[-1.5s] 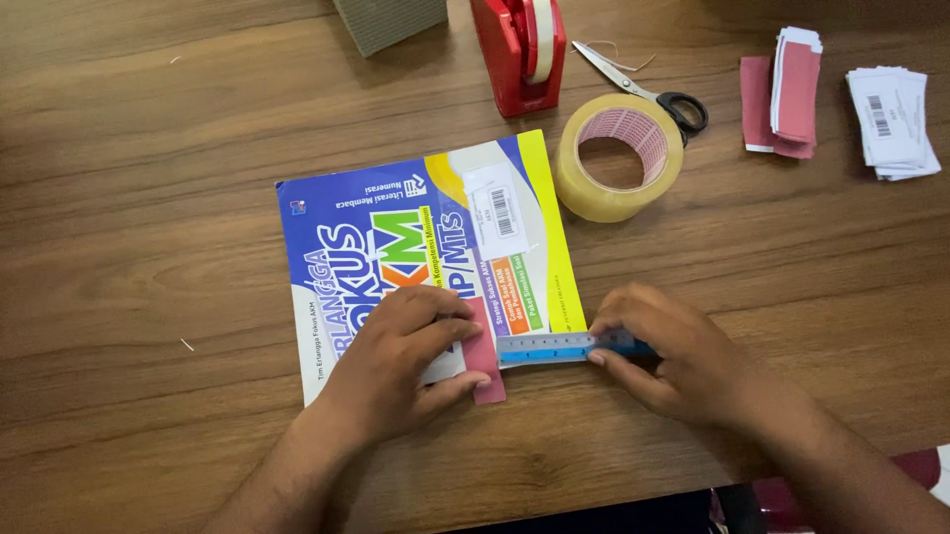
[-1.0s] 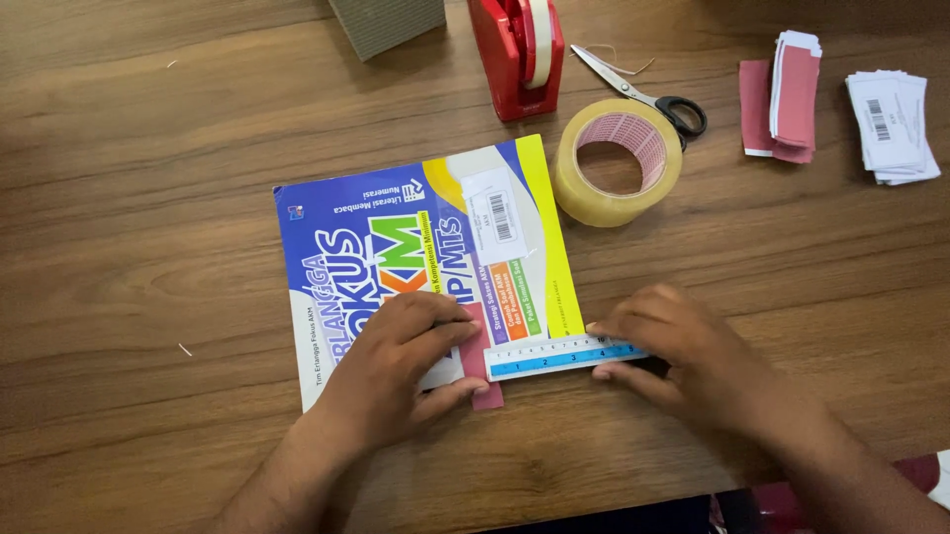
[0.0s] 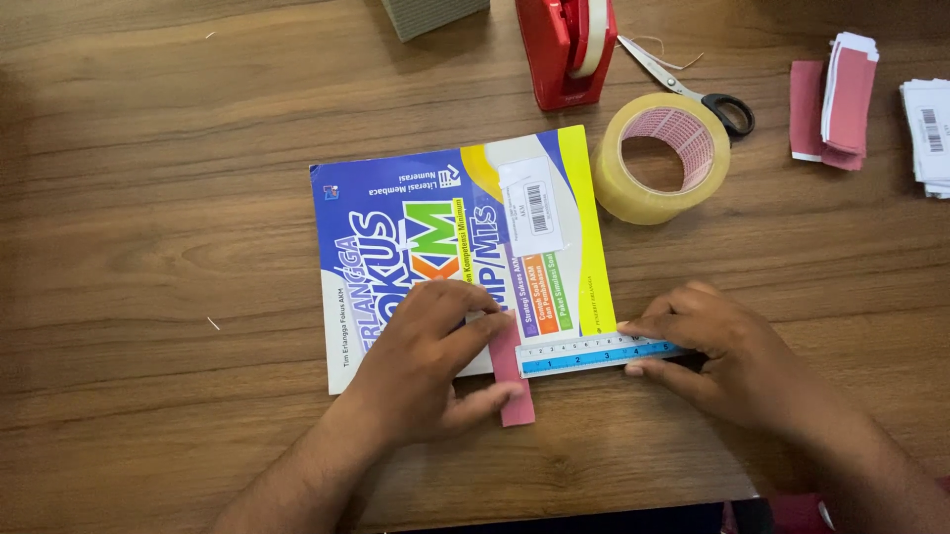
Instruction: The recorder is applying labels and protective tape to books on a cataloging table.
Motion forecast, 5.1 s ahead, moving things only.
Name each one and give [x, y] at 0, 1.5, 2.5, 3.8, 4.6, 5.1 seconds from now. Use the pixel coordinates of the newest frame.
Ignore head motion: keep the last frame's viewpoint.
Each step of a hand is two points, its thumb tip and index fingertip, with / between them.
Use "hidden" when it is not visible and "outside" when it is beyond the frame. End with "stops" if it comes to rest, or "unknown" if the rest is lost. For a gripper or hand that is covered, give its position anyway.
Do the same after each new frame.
left hand: [521, 383]/[510, 322] [522, 400]/[512, 335] [525, 400]/[513, 334] [508, 408]/[502, 338] [524, 399]/[513, 334] [526, 402]/[516, 335]

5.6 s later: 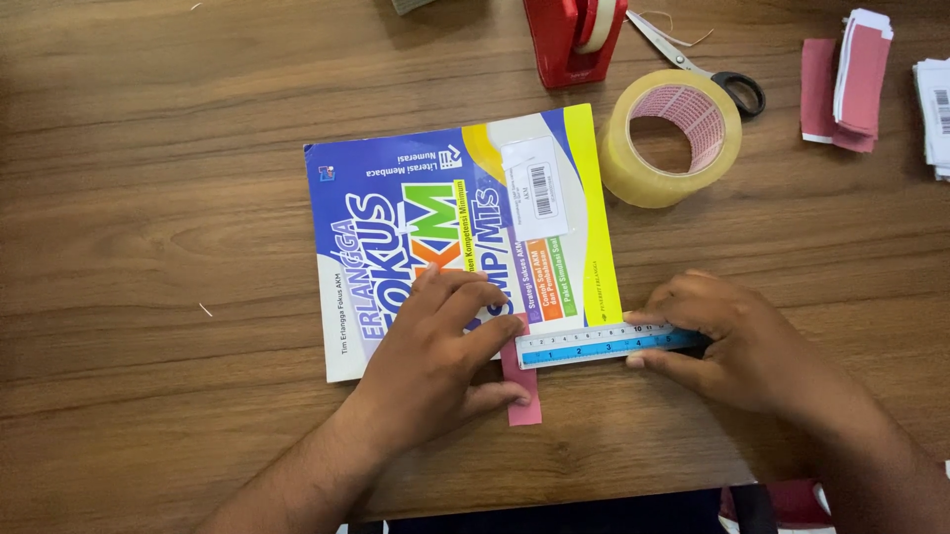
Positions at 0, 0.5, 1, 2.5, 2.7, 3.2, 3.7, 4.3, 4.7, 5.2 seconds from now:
blue and white ruler: [610, 343] [611, 343] [611, 343] [720, 271] stops
pink paper strip: [520, 371] [521, 370] [520, 368] [519, 338] [516, 317] [516, 319] [516, 321] [519, 352] [519, 358] [521, 363]
red tape dispenser: [574, 25] [574, 25] [574, 25] [574, 25] [574, 25] [546, 8] outside outside outside outside
left hand: [528, 390]/[520, 323] [532, 390]/[521, 322] [529, 387]/[521, 320] [509, 323]/[517, 311] [513, 323]/[524, 311] [503, 312]/[494, 299] [508, 321]/[511, 309] [532, 381]/[519, 316] stops
right hand: [640, 369]/[626, 327] [643, 372]/[628, 326] [641, 370]/[627, 325] outside outside outside [607, 33]/outside outside outside/[581, 9] outside/[578, 0]

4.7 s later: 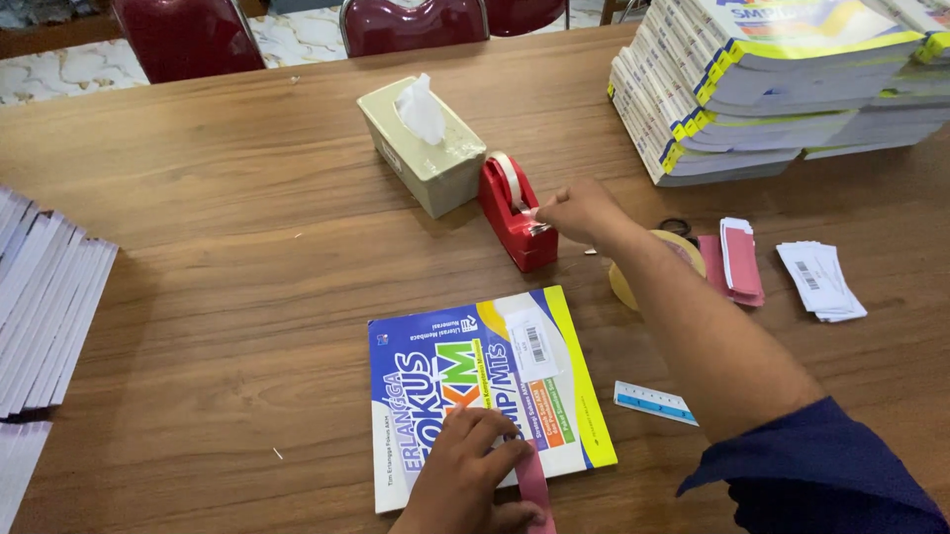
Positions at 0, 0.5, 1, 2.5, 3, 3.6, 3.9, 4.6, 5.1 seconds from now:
right hand: [542, 219]/[547, 230] [540, 217]/[544, 225] [540, 213]/[542, 216] [561, 243]/[574, 219] [562, 452]/[555, 453] [555, 448]/[535, 429] [554, 445]/[530, 415] [546, 442]/[528, 417] [535, 445]/[536, 418]

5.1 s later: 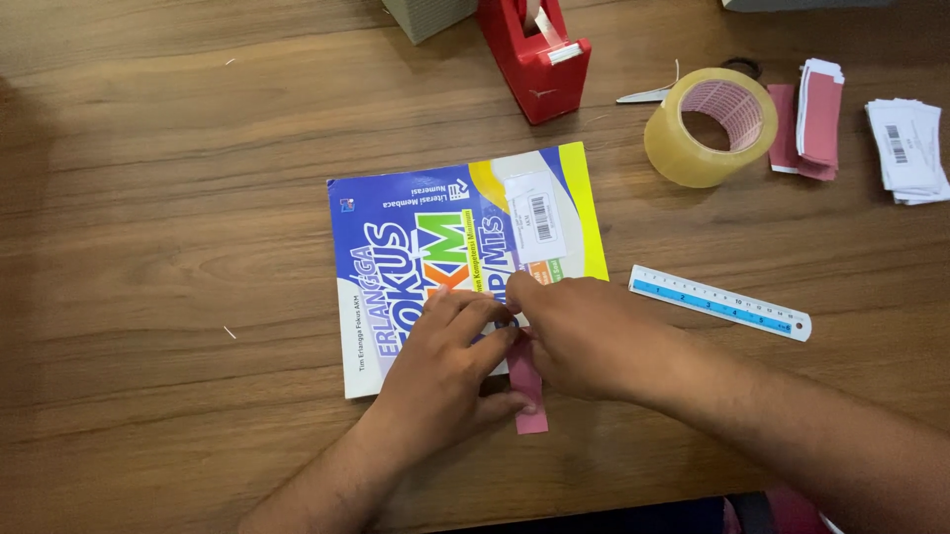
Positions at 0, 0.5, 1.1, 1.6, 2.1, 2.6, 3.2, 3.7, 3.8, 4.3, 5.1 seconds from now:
pink paper strip: [527, 383] [529, 380] [558, 353] stops
roll of clear packing tape: [710, 128] [710, 128] [710, 128] [690, 122] [584, 234] [571, 238] [583, 231] [609, 254] [615, 262] [626, 266] [619, 268]
Fokus AKM book: [469, 268] [469, 268] [474, 255] [468, 248] [479, 250] stops
left hand: [529, 403]/[523, 337] [543, 409]/[520, 324] [498, 361]/[468, 249] [498, 361]/[461, 252] [579, 306]/[525, 221] [567, 295]/[556, 256] [537, 278]/[523, 259] [546, 290]/[539, 284] [554, 302]/[545, 300] [553, 303]/[546, 299] [558, 305]/[548, 309]
right hand: [530, 344]/[533, 315] [562, 345]/[556, 315] [611, 335]/[594, 256] [679, 179]/[697, 133] [581, 319]/[593, 271] [566, 321]/[579, 278] [563, 311]/[583, 282] [562, 320]/[582, 302] [563, 325]/[584, 309] [568, 322]/[587, 310] [569, 330]/[588, 311]

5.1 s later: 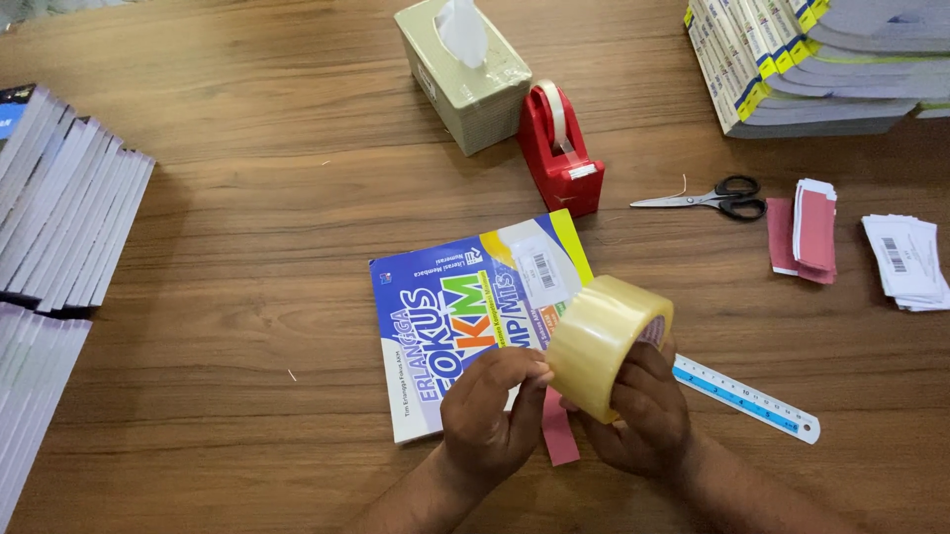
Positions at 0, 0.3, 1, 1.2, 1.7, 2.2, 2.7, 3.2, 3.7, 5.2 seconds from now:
roll of clear packing tape: [607, 346] [600, 331] [585, 331] [593, 312] [576, 331] [570, 333] [561, 341] [561, 348] [559, 359] [569, 335]
left hand: [551, 373]/[539, 374] [539, 363]/[533, 349] [522, 357]/[520, 348] [531, 356]/[528, 355] [519, 355]/[511, 309] [531, 355]/[527, 351] [533, 355]/[528, 353] [506, 346]/[499, 340] [497, 362]/[485, 371] [544, 376]/[486, 309]
right hand: [569, 401]/[583, 383] [571, 390]/[589, 375] [567, 391]/[583, 370] [578, 375]/[590, 353] [579, 394]/[572, 356] [570, 400]/[576, 374] [571, 409]/[569, 381] [587, 399]/[572, 355] [598, 409]/[576, 375] [562, 409]/[575, 376]

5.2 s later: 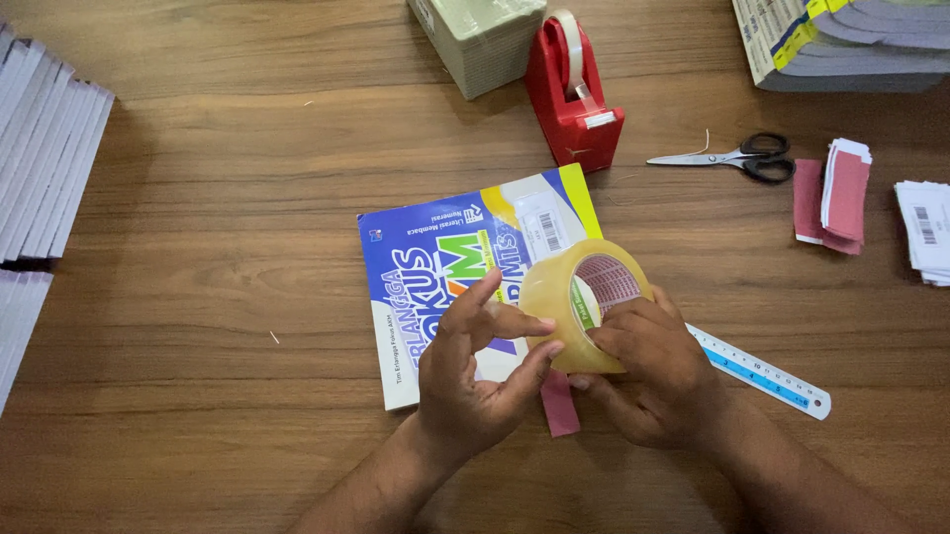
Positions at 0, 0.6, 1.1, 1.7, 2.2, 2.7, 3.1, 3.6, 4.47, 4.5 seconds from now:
roll of clear packing tape: [585, 306] [585, 313] [601, 305] [600, 303] [607, 354] [642, 378] [641, 392] [632, 414] [616, 437] [617, 438]
left hand: [553, 347]/[494, 274] [533, 331]/[505, 304] [532, 338]/[505, 305] [552, 338]/[506, 255] [568, 366]/[533, 279] [556, 348]/[556, 337] [506, 396]/[511, 427] [541, 519]/[506, 533] [583, 477]/[575, 459] [583, 480]/[572, 460]
right hand: [570, 381]/[586, 348] [579, 375]/[582, 326] [578, 362]/[593, 318] [574, 365]/[593, 320] [579, 422]/[605, 372] [623, 432]/[651, 393] [623, 454]/[646, 413] [616, 487]/[632, 437] [586, 532]/[604, 474] outside/[601, 476]

